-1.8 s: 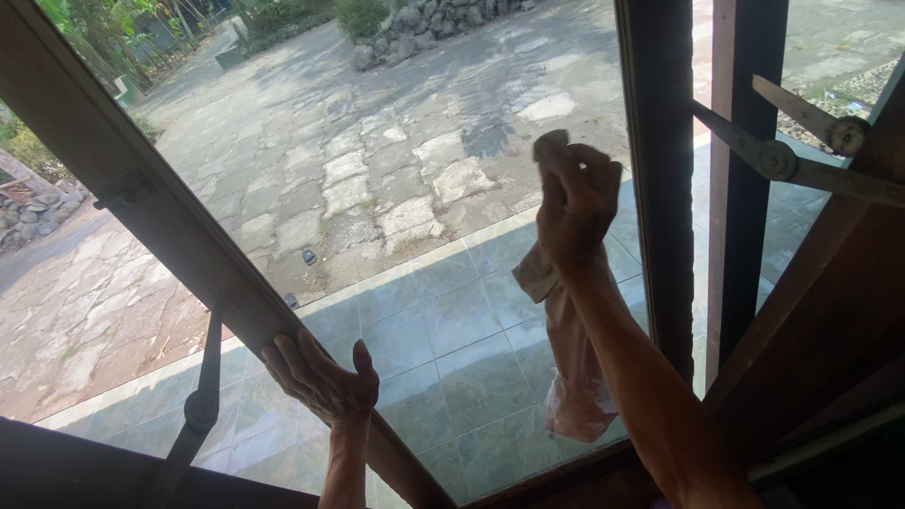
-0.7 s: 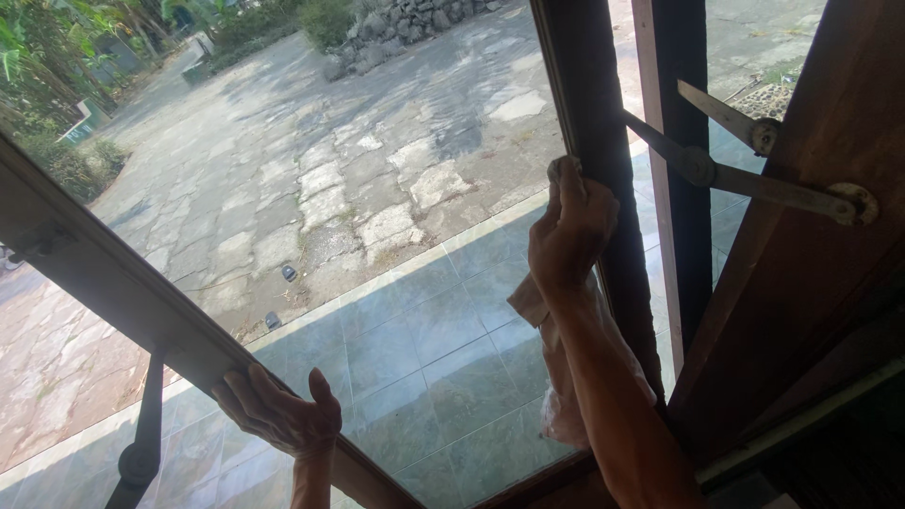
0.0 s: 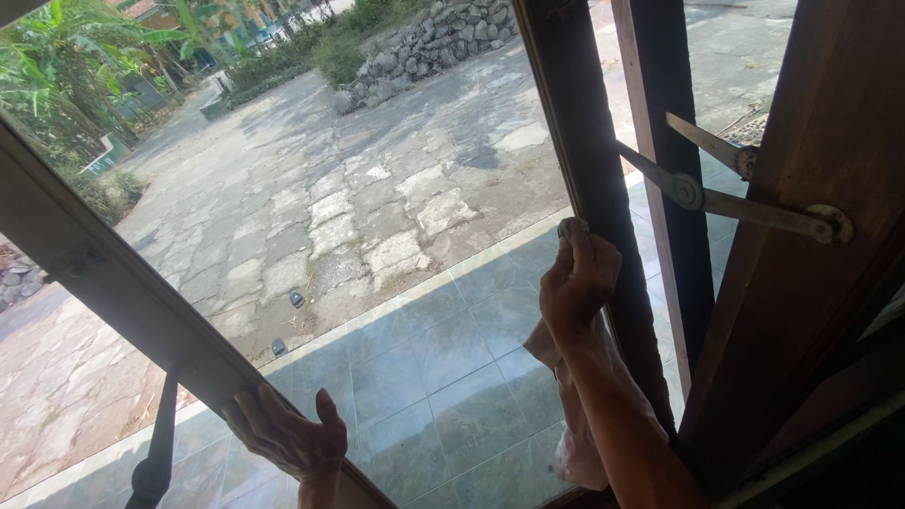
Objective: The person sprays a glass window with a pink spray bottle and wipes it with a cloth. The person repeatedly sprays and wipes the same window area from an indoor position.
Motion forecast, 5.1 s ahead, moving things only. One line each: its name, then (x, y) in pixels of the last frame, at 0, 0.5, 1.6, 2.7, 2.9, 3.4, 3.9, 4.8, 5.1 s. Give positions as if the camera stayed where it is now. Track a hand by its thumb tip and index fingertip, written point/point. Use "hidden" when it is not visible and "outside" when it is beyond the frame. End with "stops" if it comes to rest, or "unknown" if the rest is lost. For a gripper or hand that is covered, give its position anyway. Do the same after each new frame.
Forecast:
beige wiping cloth: (567, 382) (562, 370) (499, 338) (437, 395) (444, 389) (415, 392) (381, 393) (343, 407) (334, 440)
left hand: (321, 391)/(261, 389) (319, 395)/(258, 391) (314, 394)/(251, 393) (309, 400)/(247, 399) (307, 398)/(246, 399) (306, 399)/(246, 398) (306, 399)/(245, 399) (305, 395)/(246, 394) (307, 392)/(247, 391)
right hand: (564, 232)/(568, 216) (505, 220)/(501, 205) (452, 169)/(451, 157) (347, 279)/(333, 269) (373, 251)/(364, 242) (352, 250)/(344, 240) (308, 240)/(296, 233) (262, 258)/(243, 249) (253, 334)/(228, 336)

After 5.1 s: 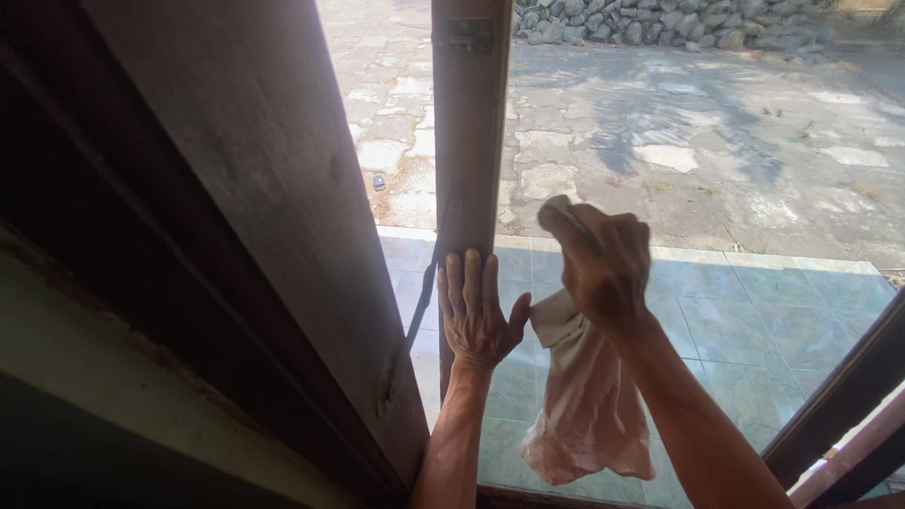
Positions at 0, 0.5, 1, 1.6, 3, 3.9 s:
beige wiping cloth: (585, 362) (566, 350) (546, 329) (551, 313) (669, 402) (815, 424)
left hand: (525, 294)/(487, 259) (525, 292)/(485, 258) (524, 287)/(484, 251) (497, 285)/(491, 250) (534, 290)/(496, 257) (552, 267)/(521, 221)
right hand: (561, 222)/(547, 210) (540, 204)/(530, 194) (505, 173)/(498, 156) (521, 131)/(514, 113) (710, 260)/(713, 245) (875, 261)/(900, 246)

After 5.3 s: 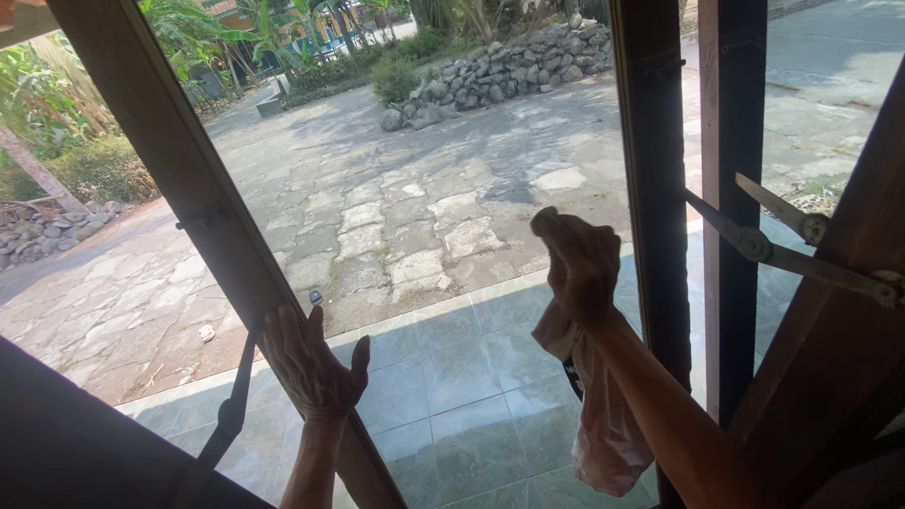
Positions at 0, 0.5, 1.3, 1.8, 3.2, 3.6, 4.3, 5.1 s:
beige wiping cloth: (594, 379) (566, 362) (512, 382) (488, 382) (427, 371) (406, 376) (367, 349) (366, 401)
left hand: (367, 336)/(313, 307) (364, 335)/(311, 305) (359, 332)/(306, 304) (352, 334)/(297, 308) (352, 332)/(296, 304) (350, 332)/(289, 306) (353, 329)/(273, 308) (367, 335)/(279, 306)
right hand: (540, 231)/(537, 223) (526, 212)/(522, 200) (445, 256)/(428, 249) (418, 251)/(404, 243) (356, 230)/(339, 225) (325, 240)/(301, 235) (275, 194)/(254, 190) (307, 296)/(278, 287)

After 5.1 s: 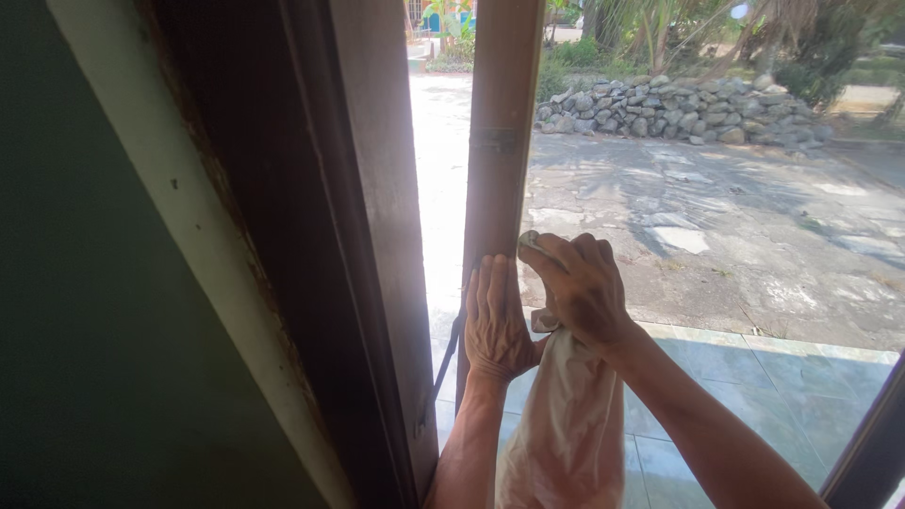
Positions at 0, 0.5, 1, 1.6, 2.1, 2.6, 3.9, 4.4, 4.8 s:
beige wiping cloth: (570, 389) (598, 373) (680, 391) (777, 434) (779, 418) (738, 417) (698, 414) (772, 428) (797, 432)
right hand: (544, 265)/(527, 247) (589, 228)/(577, 210) (682, 224)/(675, 206) (761, 255)/(762, 240) (770, 228)/(768, 215) (722, 225)/(713, 212) (695, 256)/(692, 240) (803, 256)/(810, 243) (805, 234)/(810, 220)

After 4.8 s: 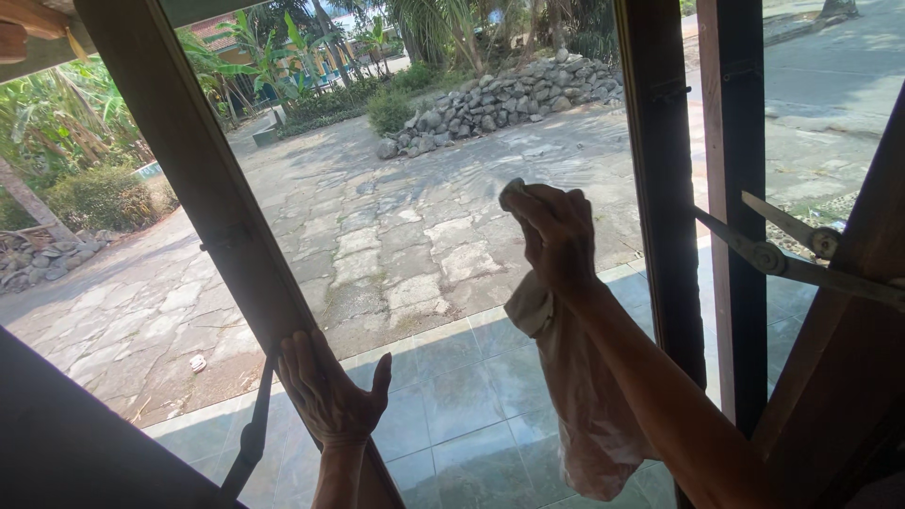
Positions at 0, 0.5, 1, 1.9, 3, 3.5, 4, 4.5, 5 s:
beige wiping cloth: (577, 368) (590, 372) (613, 358) (620, 300) (587, 276) (568, 285) (547, 285) (512, 276) (478, 286)
right hand: (518, 206)/(513, 194) (542, 208)/(541, 196) (583, 192)/(583, 182) (606, 115)/(604, 102) (558, 75)/(556, 69) (538, 84)/(533, 77) (508, 88)/(506, 77) (469, 109)/(462, 95) (405, 116)/(398, 111)

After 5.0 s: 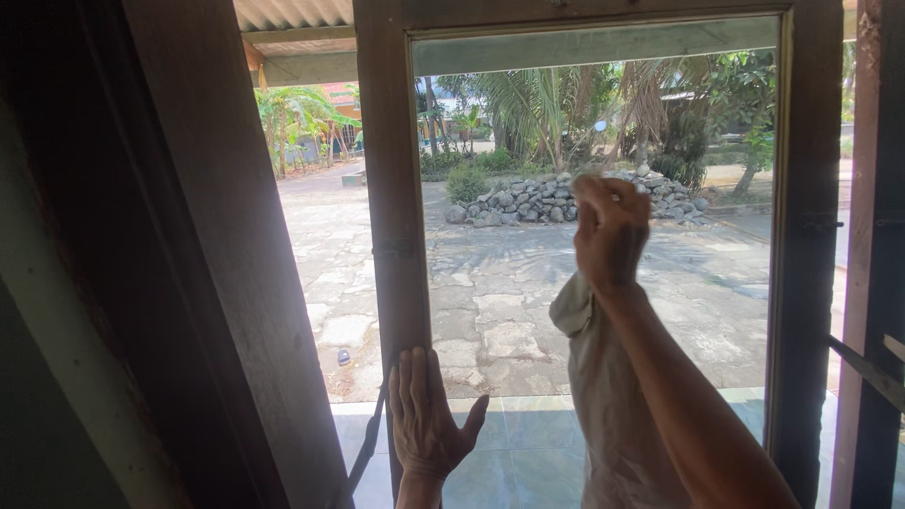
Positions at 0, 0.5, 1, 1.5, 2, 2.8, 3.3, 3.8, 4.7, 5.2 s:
beige wiping cloth: (604, 361) (572, 366) (557, 374) (540, 396) (514, 371) (510, 363) (589, 353) (638, 358) (709, 435) (723, 399)
left hand: (483, 398)/(426, 354) (486, 402)/(428, 358) (484, 398)/(426, 356) (485, 404)/(428, 361) (481, 399)/(420, 357) (478, 402)/(424, 358) (480, 398)/(423, 359) (482, 404)/(426, 362) (486, 410)/(444, 366) (446, 301)/(391, 266)
right hand: (579, 188)/(576, 182) (524, 211)/(516, 202) (499, 214)/(482, 209) (477, 251)/(463, 245) (445, 218)/(435, 208) (459, 209)/(442, 190) (622, 181)/(619, 167) (644, 180)/(638, 170) (659, 285)/(652, 265) (734, 226)/(735, 212)

